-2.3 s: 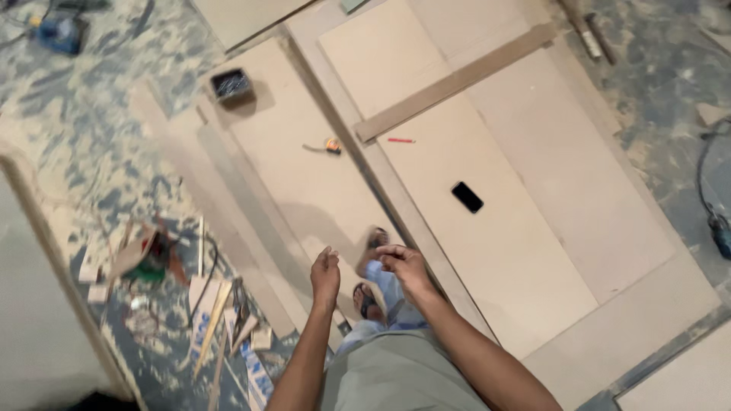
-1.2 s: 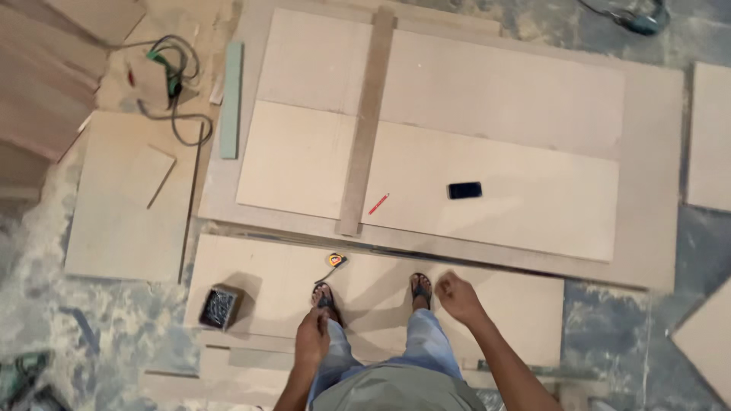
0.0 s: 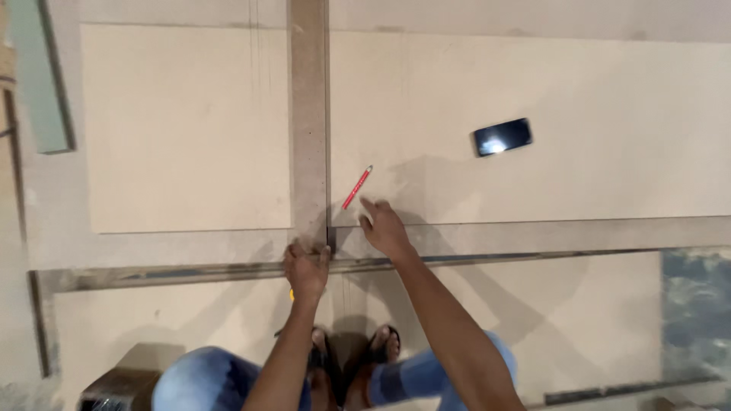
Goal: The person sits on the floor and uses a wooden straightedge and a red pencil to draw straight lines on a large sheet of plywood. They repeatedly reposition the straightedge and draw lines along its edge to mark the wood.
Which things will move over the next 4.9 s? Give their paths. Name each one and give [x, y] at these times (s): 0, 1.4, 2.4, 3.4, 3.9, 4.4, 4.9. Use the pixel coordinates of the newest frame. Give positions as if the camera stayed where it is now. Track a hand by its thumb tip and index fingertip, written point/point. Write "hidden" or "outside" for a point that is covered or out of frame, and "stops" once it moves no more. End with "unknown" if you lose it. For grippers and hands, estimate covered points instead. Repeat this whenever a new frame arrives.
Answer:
long wooden straightedge: [310, 114] [366, 63] [369, 78] outside stops
red pencil: [358, 187] [383, 210] [400, 220] [436, 79] [474, 27] [447, 46] [344, 37]
left hand: [328, 250]/[299, 239] [368, 252]/[373, 258] [357, 259]/[358, 257] outside outside outside outside
right hand: [359, 217]/[362, 198] [388, 226]/[391, 236] [390, 245]/[394, 239] [385, 25]/[381, 3] outside outside outside

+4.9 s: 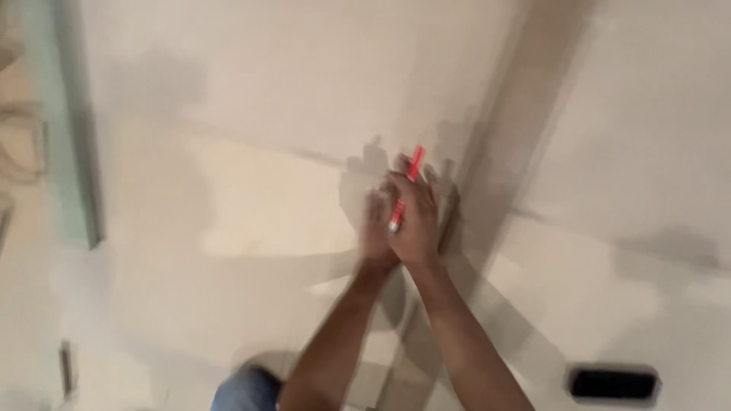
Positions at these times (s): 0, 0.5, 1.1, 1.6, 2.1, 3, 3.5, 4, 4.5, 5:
long wooden straightedge: [489, 192] [489, 192] [489, 192] [489, 192] [425, 280] [410, 346] [426, 329] [436, 328] [425, 361] [424, 387]
red pencil: [407, 190] [291, 164] [295, 151] [325, 204] outside outside outside outside outside outside
left hand: [415, 219]/[398, 184] [375, 243]/[371, 213] [144, 97]/[133, 87] [307, 320]/[290, 294] [364, 391]/[358, 381] outside outside/[385, 399] outside/[388, 399] outside/[387, 403] outside
right hand: [388, 196]/[398, 176] [271, 175]/[287, 150] [278, 158]/[284, 137] [313, 215]/[323, 201] outside outside outside outside outside outside

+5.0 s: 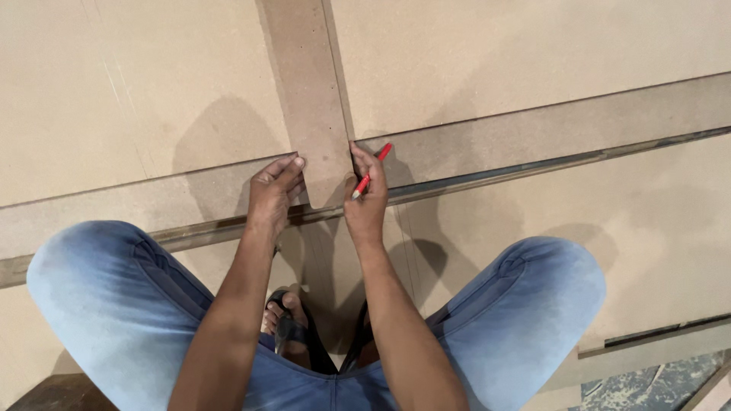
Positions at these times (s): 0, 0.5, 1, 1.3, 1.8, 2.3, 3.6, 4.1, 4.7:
long wooden straightedge: [311, 96] [311, 104] [313, 105] [309, 87] [309, 87] [309, 87] outside outside outside
red pencil: [372, 171] [371, 171] [368, 172] [378, 173] [465, 140] [424, 31] outside outside outside
left hand: [300, 160]/[300, 158] [299, 161]/[301, 158] [298, 162]/[299, 159] [290, 154]/[290, 152] [149, 150]/[152, 122] [226, 19]/outside outside outside outside
right hand: [352, 175]/[354, 149] [350, 177]/[353, 152] [349, 176]/[351, 151] [365, 172]/[366, 149] [444, 145]/[455, 114] [399, 45]/outside outside outside outside

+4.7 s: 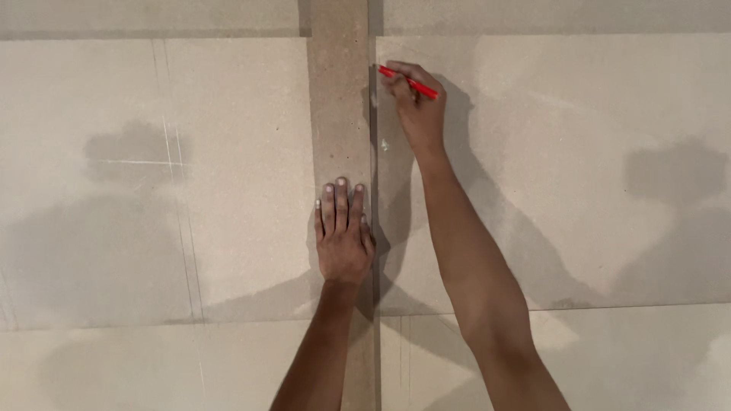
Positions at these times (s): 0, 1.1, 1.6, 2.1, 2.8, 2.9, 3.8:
long wooden straightedge: [345, 291] [346, 298] [343, 328] [347, 291] [339, 284] [344, 292] [315, 375]
red pencil: [407, 81] [391, 65] [397, 363] [410, 164] [410, 91] [404, 177] outside
left hand: [362, 224]/[358, 188] [356, 222]/[356, 184] [350, 227]/[362, 194] [358, 204]/[365, 166] [355, 190]/[362, 149] [354, 190]/[362, 149] [333, 358]/[340, 329]
right hand: [398, 74]/[390, 65] [385, 59]/[377, 46] [387, 354]/[377, 341] [400, 161]/[394, 149] [404, 89]/[396, 75] [396, 172]/[387, 159] outside

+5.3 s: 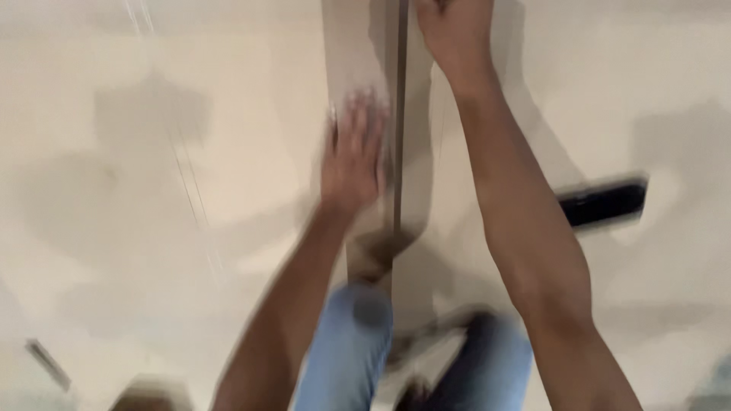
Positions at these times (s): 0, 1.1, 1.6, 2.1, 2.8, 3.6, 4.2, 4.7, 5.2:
long wooden straightedge: [365, 114] [409, 35] [412, 52] [413, 92] [408, 240] [403, 218] [400, 214] [397, 203] [388, 103]
red pencil: hidden [439, 309] [449, 316] [446, 330] [449, 353] [451, 330] [449, 326] [488, 270] [483, 174]
left hand: [379, 153]/[379, 103] [386, 226]/[379, 192] [382, 234]/[379, 197] [382, 235]/[378, 197] [380, 238]/[381, 205] [381, 227]/[377, 194] [377, 224]/[374, 194] [381, 227]/[386, 198] [376, 219]/[383, 190]

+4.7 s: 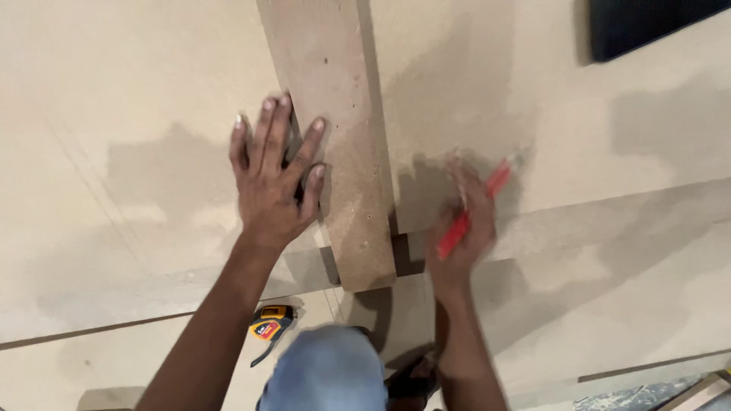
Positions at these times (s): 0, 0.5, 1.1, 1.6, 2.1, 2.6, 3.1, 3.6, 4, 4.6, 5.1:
long wooden straightedge: [339, 126] outside outside outside outside outside outside outside outside outside outside
red pencil: [475, 208] [460, 59] outside outside outside outside outside outside outside outside outside
left hand: [321, 162]/[321, 119] [319, 153]/[319, 109] outside outside outside outside outside outside outside outside outside
right hand: [456, 199]/[458, 168] [442, 68]/[444, 19] outside outside outside outside outside outside outside outside unknown

